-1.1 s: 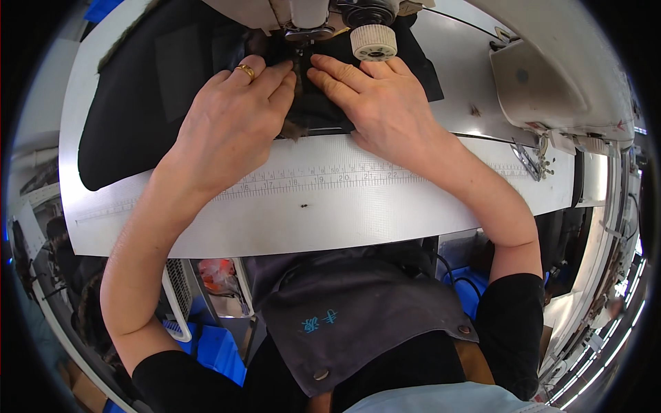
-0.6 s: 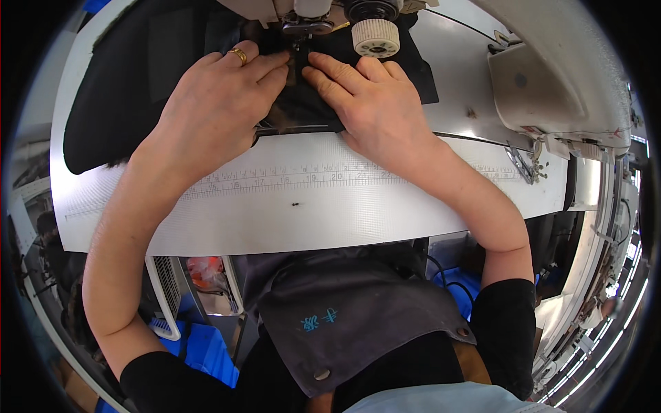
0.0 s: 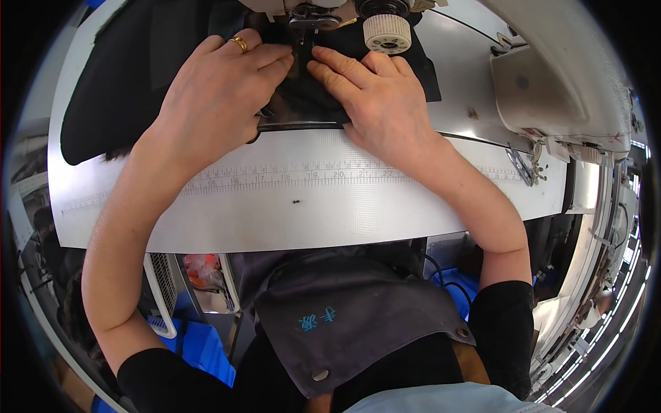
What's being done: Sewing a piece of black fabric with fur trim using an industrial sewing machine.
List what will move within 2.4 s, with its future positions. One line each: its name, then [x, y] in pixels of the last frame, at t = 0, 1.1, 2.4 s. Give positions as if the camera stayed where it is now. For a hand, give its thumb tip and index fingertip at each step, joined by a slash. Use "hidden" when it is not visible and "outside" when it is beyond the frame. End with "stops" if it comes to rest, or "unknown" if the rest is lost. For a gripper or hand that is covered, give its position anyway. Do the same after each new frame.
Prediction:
left hand: [241, 92]/[279, 58] [243, 82]/[281, 49] [256, 86]/[280, 66]

